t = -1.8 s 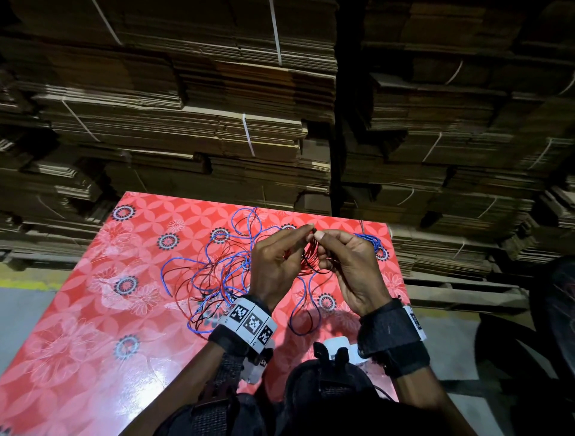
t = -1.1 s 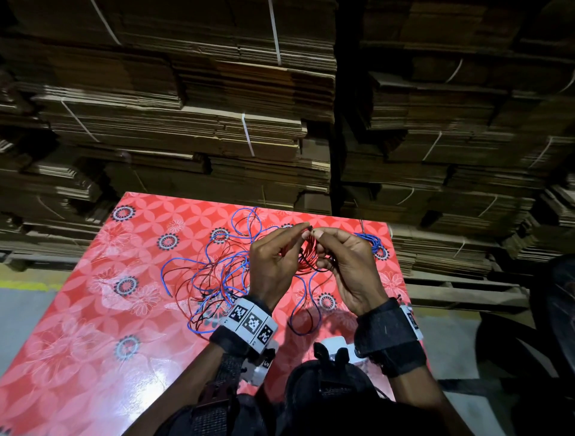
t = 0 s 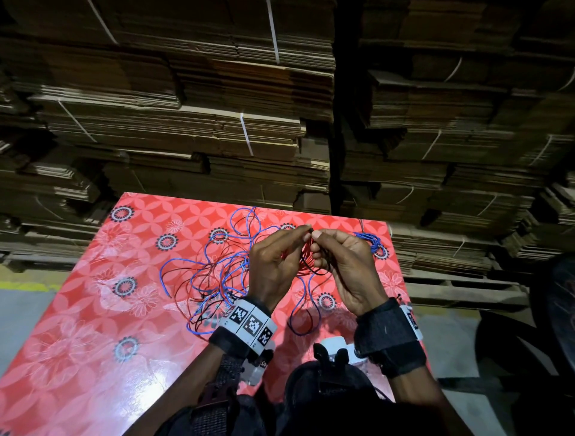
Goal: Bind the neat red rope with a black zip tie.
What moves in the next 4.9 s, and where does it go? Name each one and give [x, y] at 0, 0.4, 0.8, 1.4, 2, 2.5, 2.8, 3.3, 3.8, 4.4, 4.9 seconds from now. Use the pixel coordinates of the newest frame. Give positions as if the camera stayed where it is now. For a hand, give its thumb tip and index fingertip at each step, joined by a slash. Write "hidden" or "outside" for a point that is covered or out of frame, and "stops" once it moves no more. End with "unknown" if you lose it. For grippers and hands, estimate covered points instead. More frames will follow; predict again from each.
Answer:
coiled red rope: [305, 255] [306, 255] [306, 255] [306, 257] [312, 267] [313, 272] [316, 277] [310, 281] [307, 277] [310, 274] [314, 277]
black zip tie: [311, 230] [310, 229] [310, 229] [311, 232] [314, 244] [326, 244] [332, 238] [325, 245] [317, 247] [321, 241] [319, 235]
left hand: [304, 237]/[307, 226] [303, 235]/[306, 226] [302, 235]/[306, 224] [301, 240]/[308, 227] [308, 250]/[314, 241] [318, 253]/[322, 243] [321, 254]/[324, 241] [311, 255]/[316, 249] [301, 251]/[308, 243] [306, 250]/[311, 235] [312, 255]/[310, 239]
right hand: [315, 234]/[309, 236] [315, 234]/[308, 235] [314, 233]/[307, 234] [317, 234]/[311, 235] [316, 240]/[316, 238] [331, 231]/[327, 233] [342, 217]/[338, 221] [339, 222]/[337, 225] [331, 233]/[326, 229] [331, 237]/[334, 238] [334, 226]/[335, 230]

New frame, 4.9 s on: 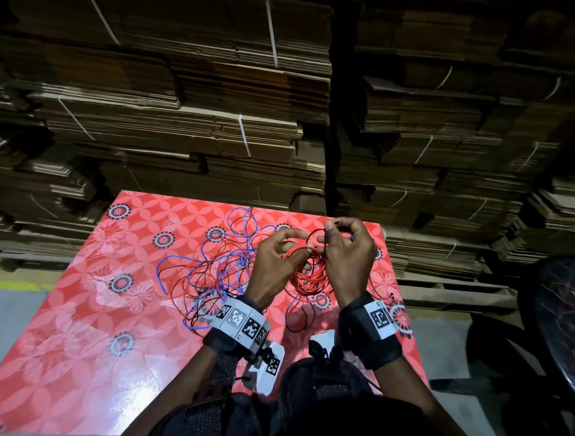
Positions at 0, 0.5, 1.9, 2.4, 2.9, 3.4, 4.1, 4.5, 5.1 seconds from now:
coiled red rope: [309, 271] [309, 271] [307, 276] [307, 277] [304, 282] [302, 276] [293, 272] [290, 268] [324, 283]
black zip tie: [314, 231] [317, 229] [315, 236] [318, 235] [325, 231] [323, 227] [294, 224] [284, 223] [317, 243]
left hand: [308, 250]/[306, 235] [317, 258]/[315, 231] [321, 244]/[318, 229] [316, 239]/[314, 228] [311, 251]/[313, 251] [304, 252]/[308, 250] [290, 247]/[296, 244] [288, 245]/[290, 239] [317, 276]/[320, 267]
right hand: [329, 222]/[330, 225] [330, 219]/[332, 224] [318, 232]/[320, 234] [317, 227]/[322, 233] [339, 211]/[346, 217] [352, 190]/[358, 198] [304, 252]/[300, 256] [301, 255]/[291, 252] [335, 279]/[336, 269]

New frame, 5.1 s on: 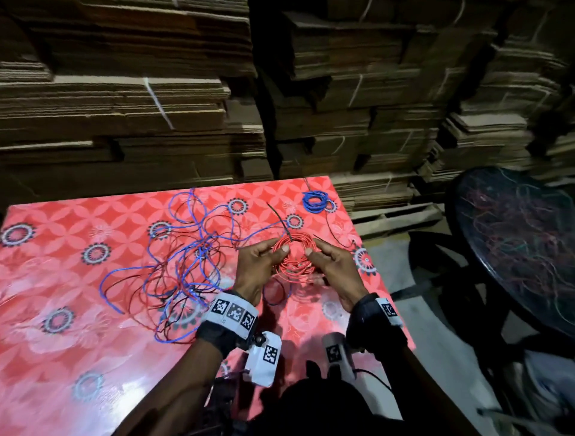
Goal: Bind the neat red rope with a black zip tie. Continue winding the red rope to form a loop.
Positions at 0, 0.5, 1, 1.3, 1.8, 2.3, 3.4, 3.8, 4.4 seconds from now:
coiled red rope: [295, 256] [338, 230] [340, 214] [338, 219] [330, 226] stops
black zip tie: [278, 217] [328, 211] [331, 200] [328, 205] [320, 212] [326, 209] hidden hidden hidden
loose red rope: [169, 279] [169, 279] [169, 279] [169, 279] [169, 279] [169, 279] [169, 279] [169, 279] [201, 285]
loose blue rope: [189, 265] [189, 265] [189, 265] [189, 265] [189, 265] [189, 265] [189, 265] [189, 265] [205, 268]
left hand: [287, 251]/[287, 241] [332, 227]/[336, 220] [336, 215]/[335, 205] [336, 227]/[332, 215] [326, 237]/[317, 225] [316, 224]/[313, 225] [188, 303]/[192, 294] [210, 325]/[200, 325] [196, 273]/[200, 278]
right hand: [306, 249]/[303, 239] [344, 228]/[344, 226] [343, 213]/[344, 211] [339, 216]/[339, 214] [335, 220]/[337, 219] [347, 209]/[348, 211] [254, 293]/[263, 291] [269, 303]/[268, 306] [231, 291]/[224, 274]

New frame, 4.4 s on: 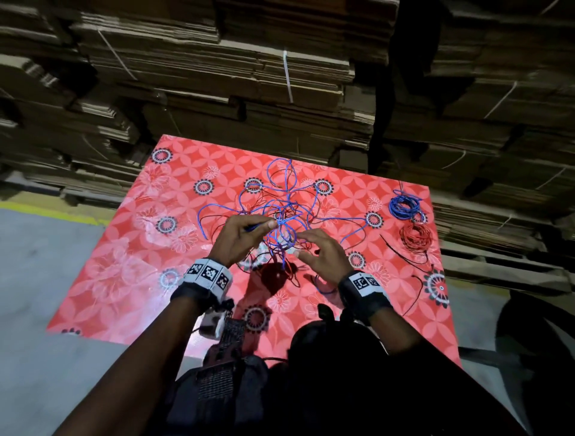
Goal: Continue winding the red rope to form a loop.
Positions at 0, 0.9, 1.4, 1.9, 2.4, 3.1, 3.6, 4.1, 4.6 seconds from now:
loose red rope: [272, 241] [268, 230] [278, 203] [271, 188] [272, 195] [265, 161] [285, 158] [291, 152] [315, 174]
loose blue rope: [282, 225] [262, 230] [256, 229] stops
left hand: [275, 222]/[275, 229] [240, 237]/[232, 244] [251, 167]/[260, 174] [207, 144]/[213, 142] [250, 170]/[261, 179] [195, 165]/[202, 179] [272, 164]/[274, 158] [231, 141]/[234, 144] [294, 180]/[295, 155]
right hand: [296, 253]/[295, 237] [303, 198]/[299, 195] [297, 196]/[296, 206] [317, 193]/[318, 199] [299, 204]/[301, 184] [312, 168]/[317, 178] [289, 162]/[289, 163] [345, 182]/[345, 186] [332, 184]/[331, 188]

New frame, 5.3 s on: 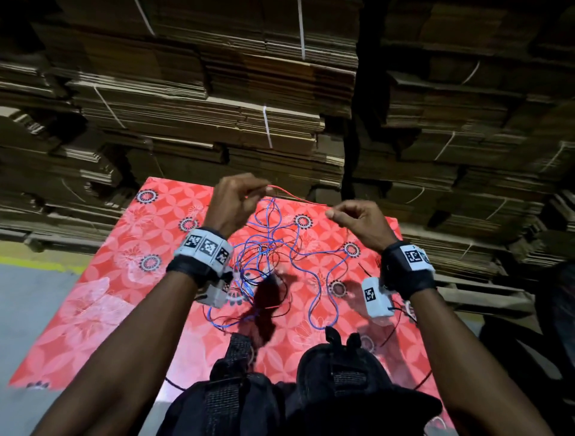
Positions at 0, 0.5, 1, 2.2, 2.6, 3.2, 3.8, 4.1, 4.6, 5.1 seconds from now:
loose red rope: [296, 197] [297, 201] [295, 189] [285, 217] [295, 239] [262, 285] [213, 332] [200, 328] [231, 313] [264, 296]
left hand: [270, 191]/[273, 188] [220, 211]/[230, 186] [270, 186]/[272, 184] [268, 219]/[277, 189] [243, 266]/[274, 231] [264, 259]/[256, 274] [170, 331]/[175, 329] [166, 302]/[147, 311] [228, 291]/[225, 292] [265, 300]/[264, 292]
right hand: [327, 214]/[328, 218] [334, 207]/[333, 209] [310, 209]/[314, 214] [293, 204]/[299, 228] [294, 221]/[309, 240] [248, 279]/[252, 281] [272, 319]/[277, 306] [297, 298]/[303, 297] [297, 296]/[296, 294] [278, 293]/[275, 293]

